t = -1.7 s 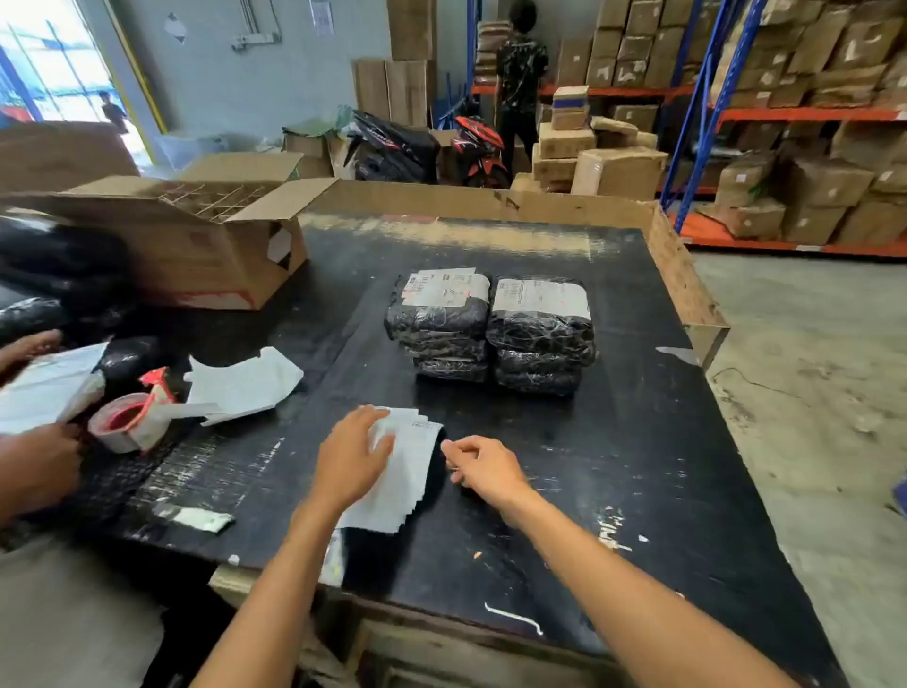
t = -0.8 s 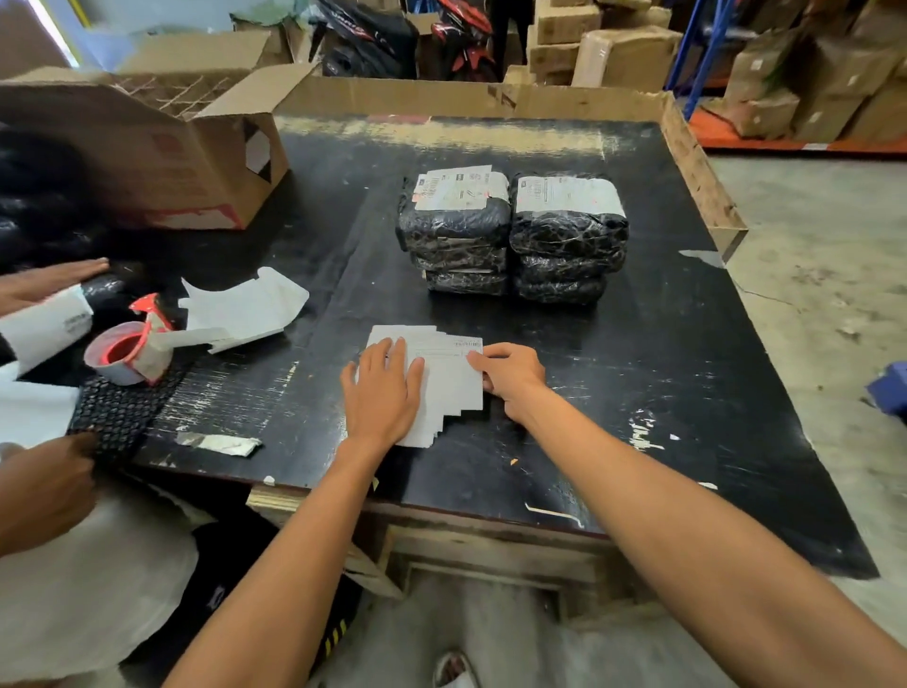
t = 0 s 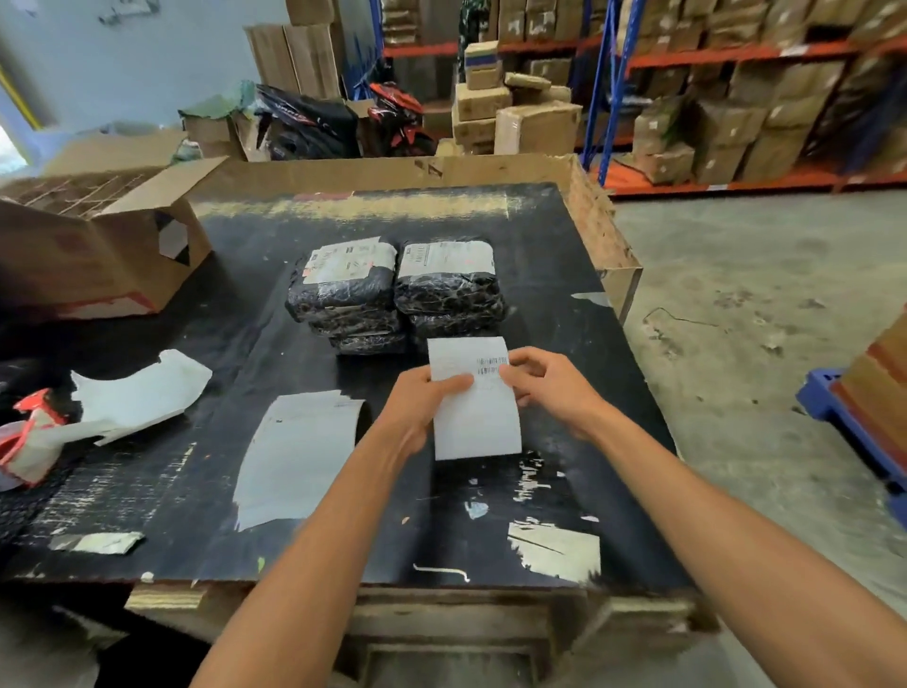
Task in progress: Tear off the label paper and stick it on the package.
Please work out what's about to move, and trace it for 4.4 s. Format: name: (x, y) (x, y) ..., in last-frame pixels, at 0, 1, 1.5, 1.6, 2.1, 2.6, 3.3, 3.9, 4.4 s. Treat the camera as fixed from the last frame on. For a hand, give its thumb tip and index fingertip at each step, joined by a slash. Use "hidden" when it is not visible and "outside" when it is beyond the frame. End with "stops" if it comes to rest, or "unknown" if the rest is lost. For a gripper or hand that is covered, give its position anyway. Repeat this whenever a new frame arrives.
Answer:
white barcode label: (473, 397) (451, 372) (451, 369) (452, 370) (466, 370) (488, 346) (500, 343) (474, 341) (459, 355)
left hand: (472, 382)/(470, 376) (465, 354)/(458, 346) (464, 353)/(462, 340) (465, 353)/(463, 340) (475, 350)/(481, 339) (494, 310)/(485, 303) (489, 297)/(494, 296) (487, 300)/(489, 289) (490, 314)/(482, 308)
right hand: (500, 374)/(496, 369) (497, 355)/(490, 360) (497, 351)/(488, 351) (497, 353)/(486, 351) (496, 341)/(488, 341) (510, 317)/(502, 319) (495, 309)/(490, 314) (511, 289)/(496, 288) (497, 299)/(497, 300)

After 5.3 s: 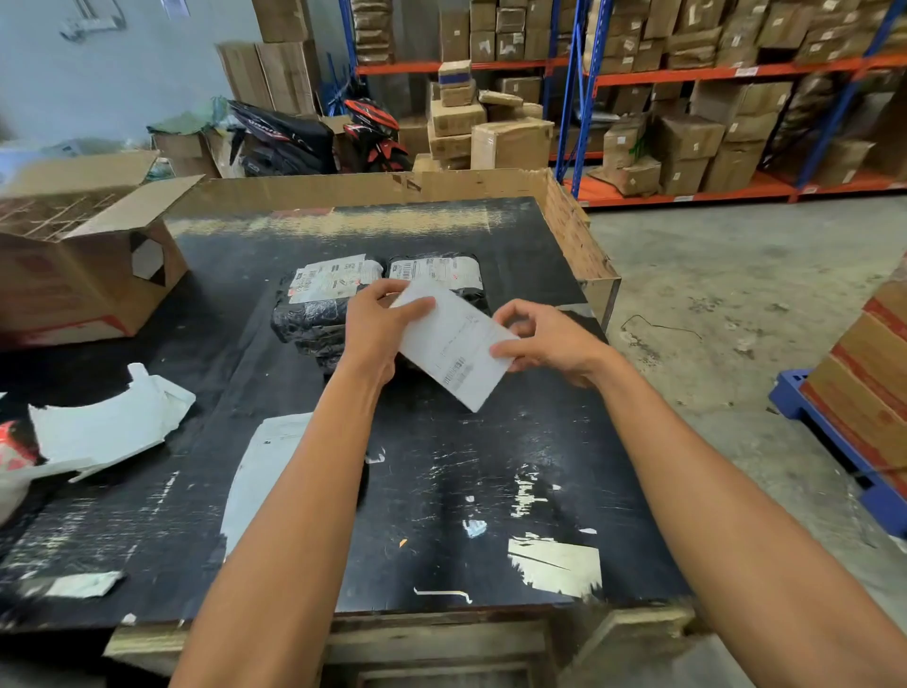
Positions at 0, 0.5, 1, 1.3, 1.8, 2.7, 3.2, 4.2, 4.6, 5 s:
white barcode label: (453, 342) (460, 341) (447, 366) (444, 368) (440, 364) (491, 355) (492, 319) (477, 292) (452, 284) (414, 315)
white label backing paper: hidden hidden hidden hidden hidden hidden hidden (494, 322) (499, 314) (543, 388)
left hand: (434, 304)/(420, 292) (461, 304)/(450, 299) (465, 325)/(454, 314) (465, 327)/(451, 318) (460, 325)/(449, 315) (482, 302)/(473, 302) (462, 300)/(467, 298) (450, 285)/(462, 282) (421, 288)/(422, 286) (374, 299)/(372, 297)
right hand: (493, 354)/(493, 337) (488, 327)/(492, 325) (497, 328)/(490, 330) (494, 330)/(488, 337) (490, 329)/(484, 335) (480, 306)/(475, 316) (489, 309)/(487, 316) (482, 288)/(483, 269) (516, 333)/(516, 314) (583, 412)/(576, 392)

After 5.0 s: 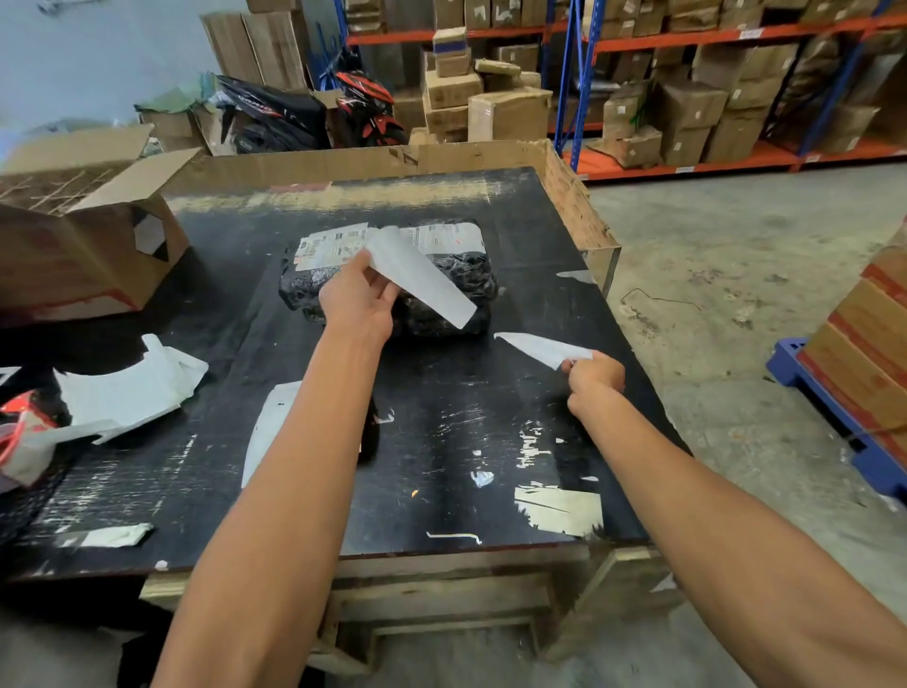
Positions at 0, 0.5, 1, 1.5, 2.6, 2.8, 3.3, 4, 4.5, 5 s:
white barcode label: (419, 277) (422, 278) (463, 296) (494, 330) (436, 220) (428, 217) (432, 226) (431, 233) (437, 241) (443, 239)
white label backing paper: (546, 349) (406, 431) (405, 452) stops
left hand: (380, 261)/(378, 259) (372, 258)/(385, 261) (444, 276)/(456, 279) (447, 370)/(469, 329) (402, 210)/(406, 215) (399, 223)/(401, 222) (404, 228)/(382, 209) (396, 232)/(390, 217) (420, 230)/(418, 231) (433, 239)/(416, 221)
right hand: (584, 371)/(577, 352) (441, 421)/(430, 411) (525, 285)/(464, 329) (510, 329)/(505, 315) (468, 215)/(460, 217) (459, 217)/(472, 216) (466, 225)/(480, 214) (470, 230)/(475, 218) (454, 221)/(438, 222) (458, 227)/(480, 245)

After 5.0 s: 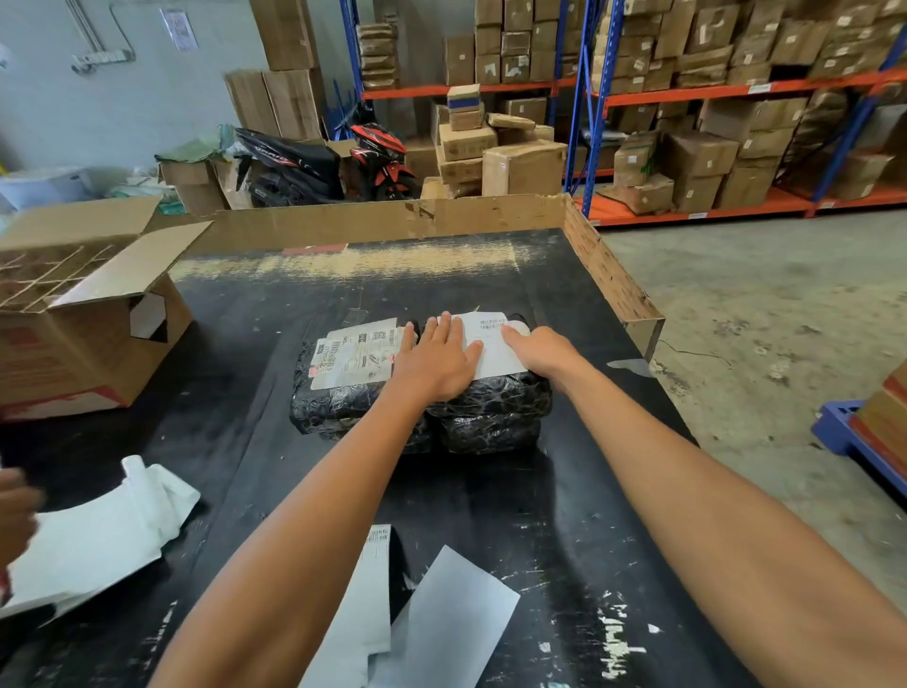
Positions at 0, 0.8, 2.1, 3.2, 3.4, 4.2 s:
white barcode label: (489, 345) (538, 337) (652, 431) stops
black plastic-wrapped package: (489, 370) (538, 359) (630, 443) (649, 444) stops
white barcode label: hidden hidden hidden (367, 582) (372, 576) (455, 517)
left hand: (475, 342)/(453, 315) (499, 322)/(485, 305) (524, 386)/(512, 363) (333, 583)/(335, 546) (332, 577)/(327, 543) (407, 506)/(392, 492)
right hand: (504, 325)/(525, 340) (553, 330)/(556, 344) (683, 424)/(682, 411) (370, 567)/(385, 570) (383, 560)/(401, 573) (484, 496)/(477, 487)

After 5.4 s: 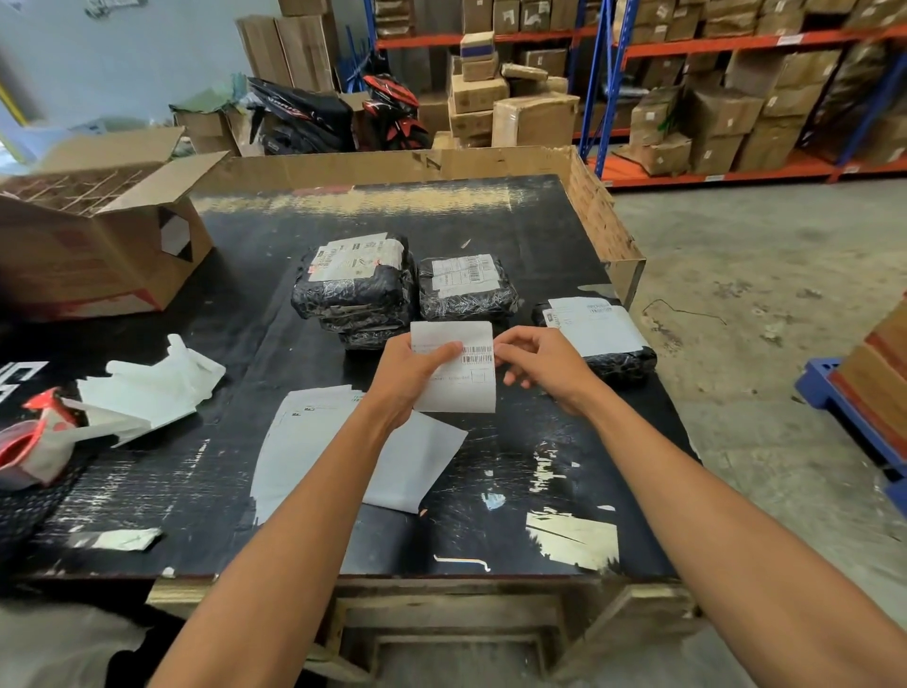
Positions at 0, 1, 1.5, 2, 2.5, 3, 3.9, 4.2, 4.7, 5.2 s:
white barcode label: (453, 367) (461, 370) (460, 360) (453, 365) (472, 354) (492, 364) (476, 327) (462, 320) (409, 299) (431, 279)
white label backing paper: hidden hidden hidden hidden hidden hidden (486, 347) (490, 352) (500, 358) (414, 463)
left hand: (460, 350)/(454, 341) (470, 351)/(469, 342) (465, 340)/(462, 328) (459, 344)/(456, 331) (465, 335)/(435, 306) (472, 325)/(475, 324) (459, 320)/(461, 318) (438, 309)/(441, 307) (370, 286)/(367, 282) (379, 276)/(375, 272)
right hand: (495, 348)/(489, 352) (484, 341)/(483, 348) (490, 332)/(482, 335) (489, 332)/(482, 338) (489, 332)/(484, 339) (487, 337)/(482, 347) (467, 304)/(473, 308) (495, 326)/(499, 323) (532, 377)/(524, 374) (459, 421)/(446, 416)

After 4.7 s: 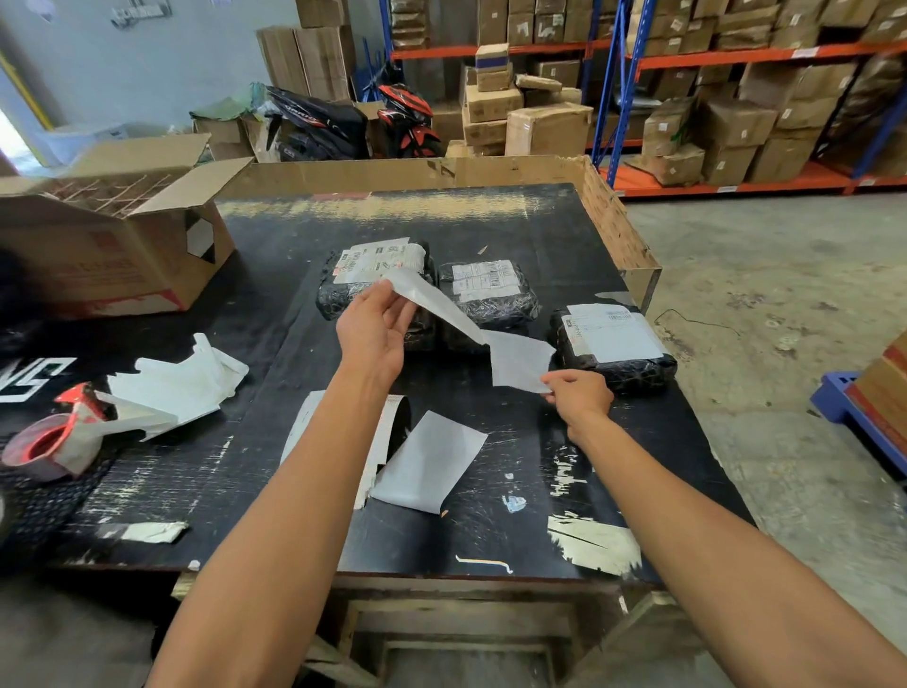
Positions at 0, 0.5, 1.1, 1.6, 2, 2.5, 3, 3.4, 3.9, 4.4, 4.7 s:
white barcode label: (434, 302) (457, 283) (513, 313) (531, 326) (500, 293) (482, 268) (481, 278) (482, 280) (486, 283) (490, 285) (496, 290)
white label backing paper: (520, 362) (434, 465) stops
left hand: (396, 289)/(393, 284) (406, 279)/(402, 274) (490, 293)/(491, 290) (500, 326)/(499, 324) (465, 290)/(471, 285) (444, 269)/(451, 265) (442, 272)/(448, 269) (449, 275)/(454, 278) (453, 277)/(451, 277) (460, 282)/(458, 280) (480, 273)/(471, 273)
right hand: (552, 382)/(544, 379) (479, 424)/(466, 419) (521, 323)/(515, 304) (548, 318)/(540, 307) (530, 280)/(525, 272) (510, 262)/(498, 262) (512, 268)/(503, 281) (514, 271)/(501, 280) (511, 281)/(501, 278) (515, 283)/(503, 284) (509, 263)/(496, 262)

